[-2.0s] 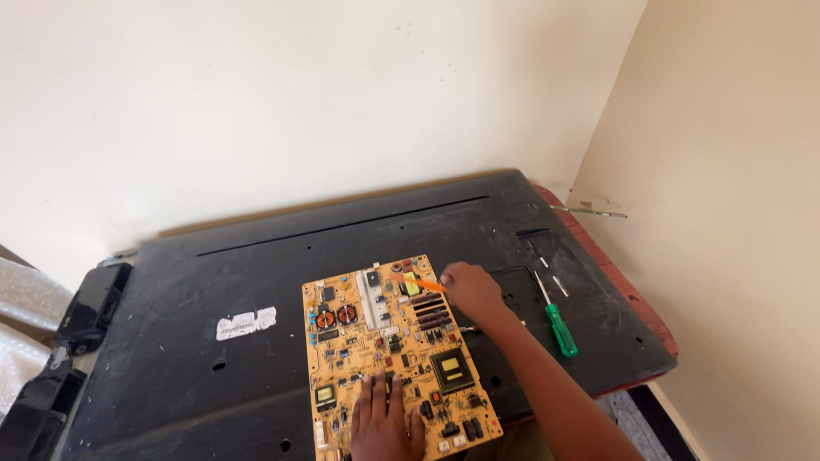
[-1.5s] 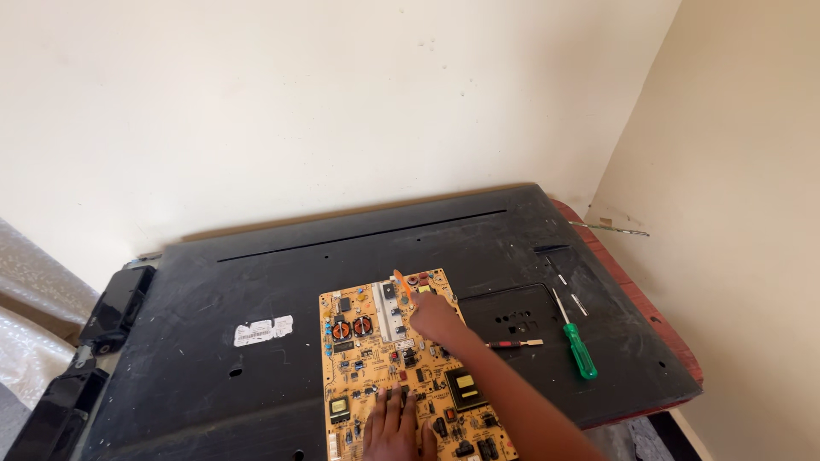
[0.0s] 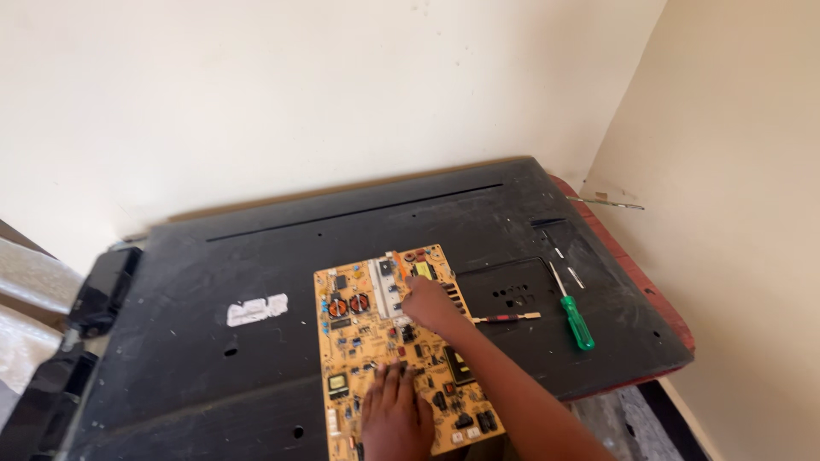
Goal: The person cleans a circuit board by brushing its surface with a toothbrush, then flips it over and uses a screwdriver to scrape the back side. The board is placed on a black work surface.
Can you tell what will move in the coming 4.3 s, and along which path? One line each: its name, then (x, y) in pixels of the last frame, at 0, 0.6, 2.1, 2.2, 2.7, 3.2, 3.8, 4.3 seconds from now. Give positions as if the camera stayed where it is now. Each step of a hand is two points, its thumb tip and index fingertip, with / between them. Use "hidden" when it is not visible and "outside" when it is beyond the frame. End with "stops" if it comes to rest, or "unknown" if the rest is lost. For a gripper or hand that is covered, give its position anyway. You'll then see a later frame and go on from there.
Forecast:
orange toothbrush: (407, 278) (419, 312) (429, 309) (427, 315) (442, 385) (438, 336) (463, 305) (463, 295)
right hand: (410, 296)/(406, 275) (430, 336)/(420, 311) (433, 353)/(435, 307) (422, 366)/(433, 320) (464, 435)/(458, 410) (455, 369)/(444, 336) (487, 327)/(465, 303) (484, 321)/(468, 293)

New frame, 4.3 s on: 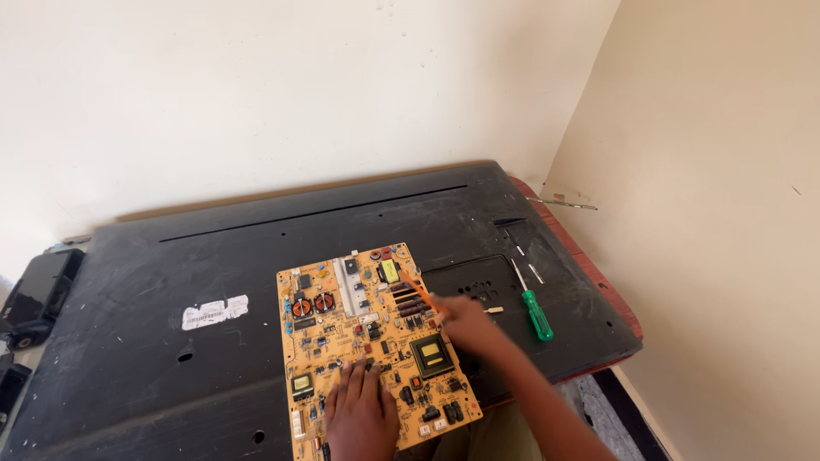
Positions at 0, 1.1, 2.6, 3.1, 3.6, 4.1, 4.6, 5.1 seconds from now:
yellow circuit board: (369, 350) (368, 350) (364, 352) (366, 351) (366, 346) (363, 352) (357, 348) (349, 352)
orange toothbrush: (428, 298) (403, 264) (435, 410) (442, 449) (457, 441) (442, 456) (481, 441) (525, 429)
left hand: (379, 387)/(372, 365) (380, 390)/(373, 364) (391, 433)/(386, 409) outside/(389, 457) outside/(376, 459) outside/(381, 455) outside/(373, 450) (362, 438)/(335, 412)
right hand: (449, 323)/(433, 296) (415, 274)/(402, 264) (467, 446)/(446, 408) outside/(446, 460) outside/(472, 434) outside/(454, 448) outside/(499, 441) outside/(540, 435)

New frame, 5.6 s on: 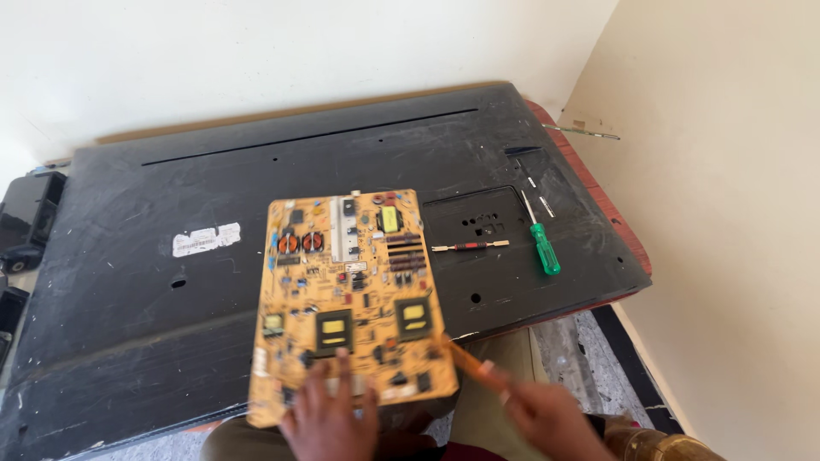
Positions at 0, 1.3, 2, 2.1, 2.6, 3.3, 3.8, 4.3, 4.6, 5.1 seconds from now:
yellow circuit board: (348, 295) (345, 295) (347, 292) (346, 292) (345, 292) (342, 291) (334, 272) stops
orange toothbrush: (477, 369) (381, 328) (415, 316) (406, 300) (379, 259) (354, 237) (440, 332) (462, 340) (450, 363) (469, 404)
left hand: (369, 384)/(342, 347) (405, 388)/(384, 355) (405, 387)/(382, 354) (403, 387)/(382, 354) (403, 386)/(383, 355) (398, 387)/(380, 353) (333, 374)/(330, 341) (331, 372)/(328, 338) (332, 371)/(327, 337) (423, 308)/(379, 289)
right hand: (508, 401)/(486, 362) (409, 355)/(392, 327) (428, 330)/(414, 301) (421, 324)/(411, 295) (392, 276)/(383, 256) (368, 248)/(352, 234) (469, 356)/(447, 326) (486, 361)/(471, 338) (480, 385)/(461, 353) (499, 430)/(482, 399)

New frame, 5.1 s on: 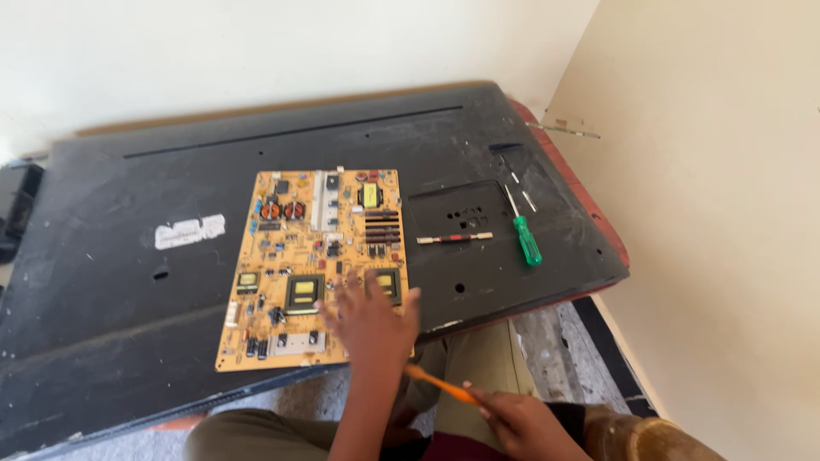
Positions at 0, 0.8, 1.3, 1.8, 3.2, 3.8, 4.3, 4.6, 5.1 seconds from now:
yellow circuit board: (322, 259) (327, 259) (329, 254) (343, 262) (350, 266) (347, 262) stops
orange toothbrush: (452, 389) (400, 318) (381, 309) (363, 314) (373, 302) (388, 305) (403, 330) (410, 344) (407, 313)
left hand: (408, 294)/(366, 275) (357, 356)/(284, 302) (314, 374)/(295, 294) (278, 375)/(284, 290) (345, 339)/(300, 318) stops
right hand: (482, 414)/(465, 384) (434, 347)/(403, 310) (407, 335)/(389, 305) (384, 362)/(374, 312) (401, 345)/(387, 303) (411, 358)/(402, 311) (426, 379)/(416, 333) (435, 405)/(424, 349) (420, 357)/(419, 318)

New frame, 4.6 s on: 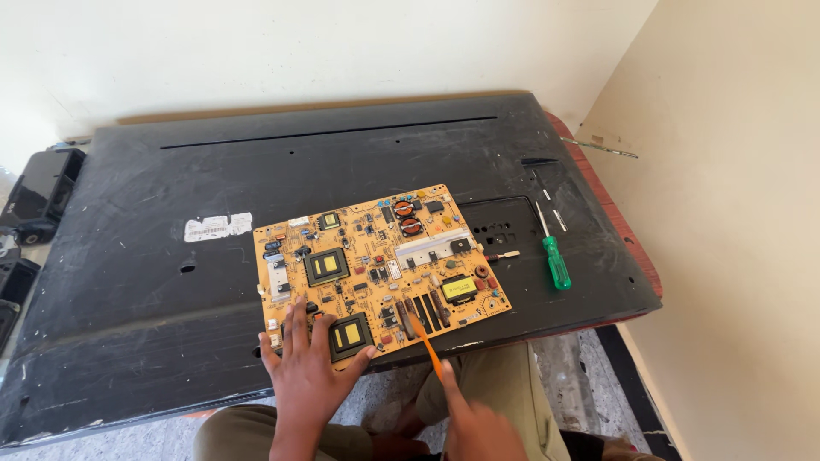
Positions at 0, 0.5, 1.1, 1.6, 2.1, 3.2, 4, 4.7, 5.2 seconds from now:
orange toothbrush: (433, 357) (434, 327) (431, 331) (455, 332) (507, 359) (489, 288) (413, 327) (275, 370) (275, 377)
left hand: (370, 350)/(331, 318) (369, 348)/(329, 319) (372, 347)/(331, 318) (369, 346)/(328, 319) (369, 347)/(326, 317) (355, 349)/(323, 312) (349, 405)/(312, 377) (277, 407)/(256, 385) (263, 410)/(258, 393)
right hand: (456, 422)/(447, 364) (445, 373)/(445, 333) (445, 391)/(442, 334) (471, 378)/(469, 333) (526, 389)/(510, 350) (505, 309)/(494, 283) (432, 348)/(413, 320) (409, 288)/(405, 280) (412, 288)/(407, 276)

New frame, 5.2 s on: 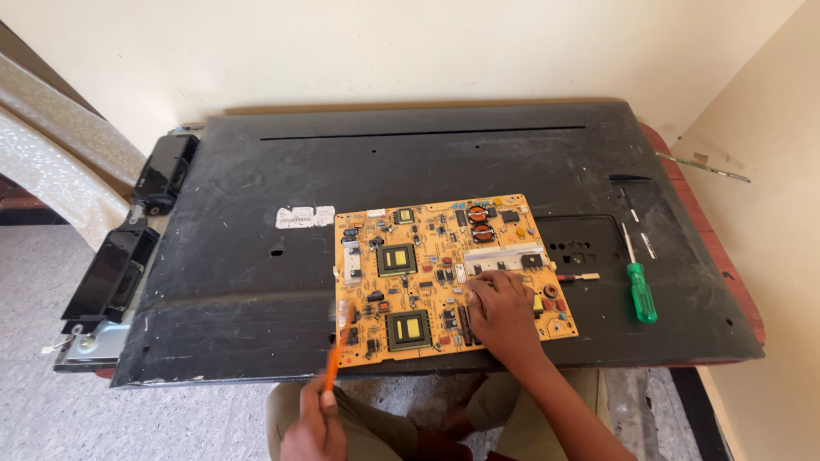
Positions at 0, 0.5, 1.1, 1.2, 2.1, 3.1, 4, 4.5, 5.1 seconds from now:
orange toothbrush: (333, 364) (328, 356) (367, 338) (366, 333) (324, 410) (332, 400) (382, 384) (386, 355) (402, 345)
left hand: (320, 394)/(317, 376) (339, 389)/(320, 355) (368, 370)/(364, 338) (369, 361)/(360, 326) (343, 396)/(326, 373) (345, 422)/(345, 439) (385, 409)/(377, 429) (398, 389)/(388, 413) (418, 369)/(405, 392)
right hand: (473, 297)/(469, 284) (475, 301)/(470, 287) (474, 300)/(466, 285) (475, 294)/(469, 283) (532, 332)/(525, 313) (533, 325)/(525, 305) stops

